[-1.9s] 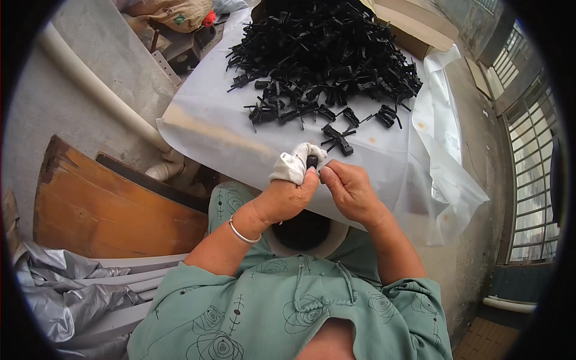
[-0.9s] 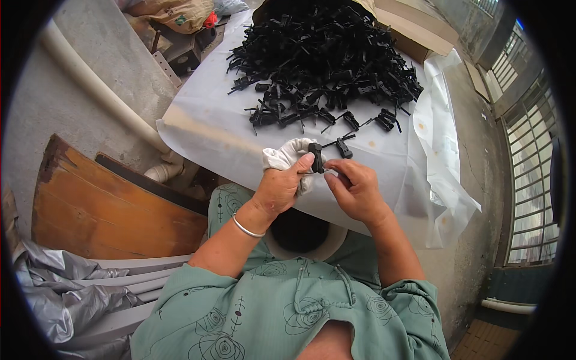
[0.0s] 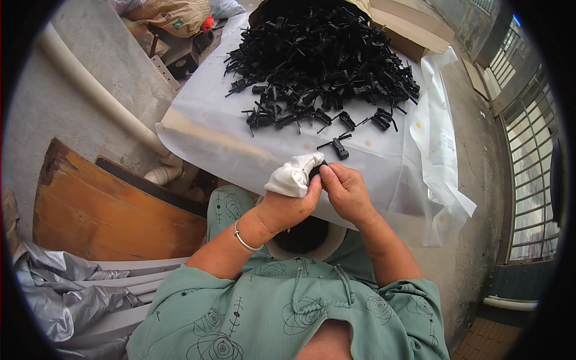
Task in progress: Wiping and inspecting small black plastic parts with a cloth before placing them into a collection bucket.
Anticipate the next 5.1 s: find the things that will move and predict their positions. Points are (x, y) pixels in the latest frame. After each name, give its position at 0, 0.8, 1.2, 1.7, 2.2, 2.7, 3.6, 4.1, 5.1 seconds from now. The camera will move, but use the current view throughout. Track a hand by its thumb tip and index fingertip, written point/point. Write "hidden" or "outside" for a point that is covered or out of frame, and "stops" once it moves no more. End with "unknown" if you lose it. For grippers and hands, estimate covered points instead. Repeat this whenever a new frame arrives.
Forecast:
small black plastic part: (317, 170) (311, 166) (314, 182) hidden hidden hidden hidden hidden hidden
small black plastic part: (339, 148) (339, 148) (339, 148) (318, 178) (325, 169) (320, 171) (314, 166) (298, 183) hidden
left hand: (316, 176)/(317, 158) (313, 176)/(321, 163) (317, 185)/(319, 172) (310, 163)/(323, 166) (323, 179)/(327, 163) (319, 179)/(322, 162) (317, 173)/(326, 158) (295, 159)/(294, 139) (296, 145)/(297, 132)
right hand: (321, 168)/(322, 182) (321, 174)/(328, 180) (324, 175)/(331, 182) (332, 180)/(325, 166) (328, 165)/(335, 174) (322, 168)/(320, 182) (324, 173)/(327, 180) (329, 178)/(334, 192) (339, 166)/(345, 161)

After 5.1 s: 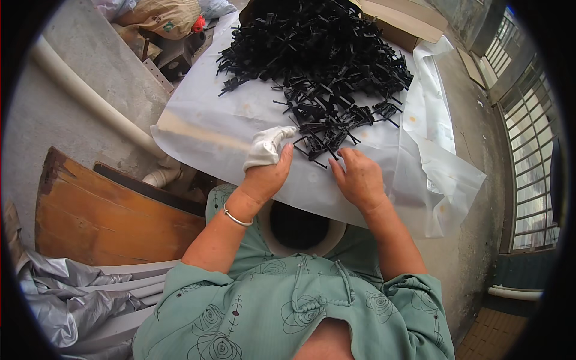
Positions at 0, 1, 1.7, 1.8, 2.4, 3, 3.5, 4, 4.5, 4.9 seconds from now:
small black plastic part: (317, 151) (323, 162) (319, 165) (316, 165) (315, 167) (313, 171) (310, 181) hidden hidden hidden
small black plastic part: hidden hidden hidden hidden hidden (314, 148) (314, 148) (315, 147) (316, 174) (312, 170)
left hand: (291, 141)/(291, 128) (322, 175)/(328, 155) (320, 173)/(324, 154) (316, 171)/(319, 151) (313, 169)/(317, 149) (312, 177)/(323, 158) (309, 192)/(314, 179) (292, 166)/(299, 155) (312, 179)/(321, 167) (312, 172)/(316, 153)
right hand: (335, 160)/(342, 155) (329, 163)/(332, 173) (322, 164)/(318, 178) (321, 161)/(316, 177) (316, 165)/(315, 181) (321, 180)/(326, 173) (310, 185)/(314, 196) (313, 152)/(327, 148) (318, 177)/(323, 177) (306, 199)/(313, 185)

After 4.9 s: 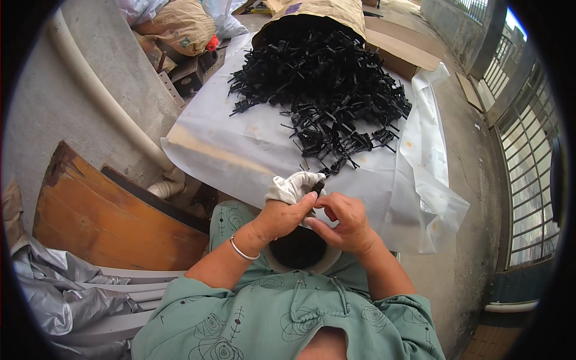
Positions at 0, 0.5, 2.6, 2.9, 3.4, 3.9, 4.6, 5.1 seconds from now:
small black plastic part: hidden hidden (322, 187) (319, 193) (305, 176) (315, 190) hidden hidden
small black plastic part: hidden (339, 165) (339, 165) (339, 165) (339, 165) (339, 165) (339, 165) (323, 193)
left hand: (316, 192)/(320, 176) (318, 200)/(323, 182) (320, 196)/(323, 183) (319, 199)/(324, 181) (310, 182)/(314, 167) (316, 197)/(324, 183) (306, 195)/(310, 182) (324, 179)/(332, 179)
right hand: (309, 217)/(317, 204) (323, 197)/(327, 205) (326, 189)/(331, 197) (321, 190)/(323, 203) (328, 201)/(331, 196) (322, 194)/(326, 202) (333, 177)/(338, 167) (337, 198)/(333, 193)

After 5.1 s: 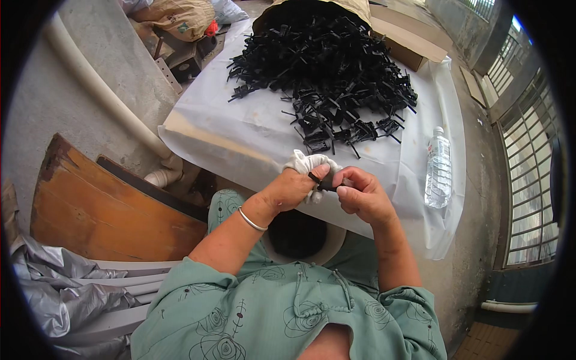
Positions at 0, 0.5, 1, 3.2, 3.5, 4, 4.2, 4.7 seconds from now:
small black plastic part: (317, 146) (317, 146) (317, 146) (321, 182) (318, 182) (308, 167) (308, 173) (313, 179)
left hand: (327, 167)/(335, 168) (325, 187)/(331, 172) (321, 189)/(325, 174) (319, 189)/(327, 174) (319, 187)/(322, 170) (312, 174)/(312, 155) (309, 179)/(315, 161) (311, 189)/(318, 175)
right hand: (340, 188)/(336, 182) (323, 190)/(331, 189) (324, 184)/(324, 194) (324, 173)/(335, 183) (323, 179)/(325, 191) (323, 189)/(325, 188) (326, 187)/(330, 182) (315, 181)/(317, 192)

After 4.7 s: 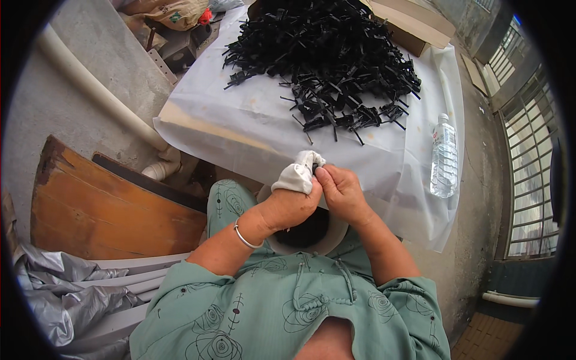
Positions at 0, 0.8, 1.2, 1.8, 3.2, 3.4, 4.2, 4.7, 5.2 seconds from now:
small black plastic part: hidden (306, 151) (317, 160) (306, 150) hidden hidden hidden hidden hidden
small black plastic part: hidden hidden hidden hidden (321, 137) (321, 155) (321, 165) (307, 154) (316, 165)
left hand: (313, 178)/(319, 164) (307, 156)/(307, 139) (318, 169)/(320, 152) (310, 157)/(311, 137) (310, 150)/(309, 131) (322, 159)/(323, 145) (322, 172)/(324, 155) (314, 161)/(315, 139) (315, 173)/(326, 152)
right hand: (317, 170)/(319, 181) (317, 171)/(321, 171) (329, 159)/(331, 169) (327, 174)/(329, 173) (330, 161)/(334, 160) (324, 177)/(332, 180) (324, 163)/(323, 177) (329, 173)/(330, 171) (327, 174)/(330, 174)

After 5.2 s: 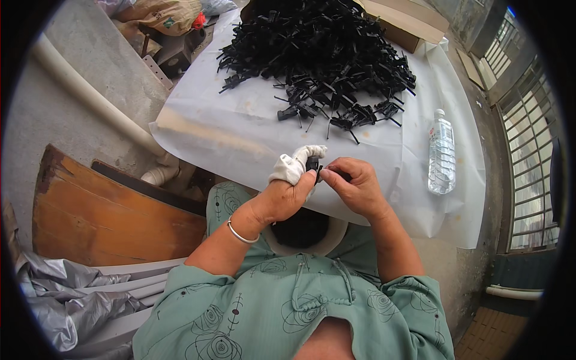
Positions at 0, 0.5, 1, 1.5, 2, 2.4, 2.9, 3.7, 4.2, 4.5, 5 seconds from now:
small black plastic part: (341, 123) (341, 123) (341, 127) (320, 156) (321, 161) (317, 165) (307, 153) (304, 180) hidden hidden hidden
small black plastic part: hidden hidden hidden (347, 125) (347, 125) (347, 125) (347, 125) (347, 125) (318, 154) (326, 163) (321, 163)
left hand: (311, 173)/(322, 152) (313, 176)/(319, 163) (309, 173)/(315, 153) (320, 165)/(325, 149) (320, 169)/(322, 152) (313, 172)/(319, 155) (310, 160)/(313, 136) (310, 179)/(315, 163) (320, 158)/(320, 139) (328, 171)/(333, 150) (321, 171)/(323, 153)
right hand: (323, 174)/(326, 173) (315, 170)/(320, 181) (342, 135)/(349, 124) (325, 185)/(328, 166) (325, 164)/(329, 173) (317, 163)/(310, 179) (328, 172)/(330, 166) (337, 149)/(343, 159) (329, 174)/(334, 176) (332, 153)/(341, 165) (322, 159)/(322, 174)

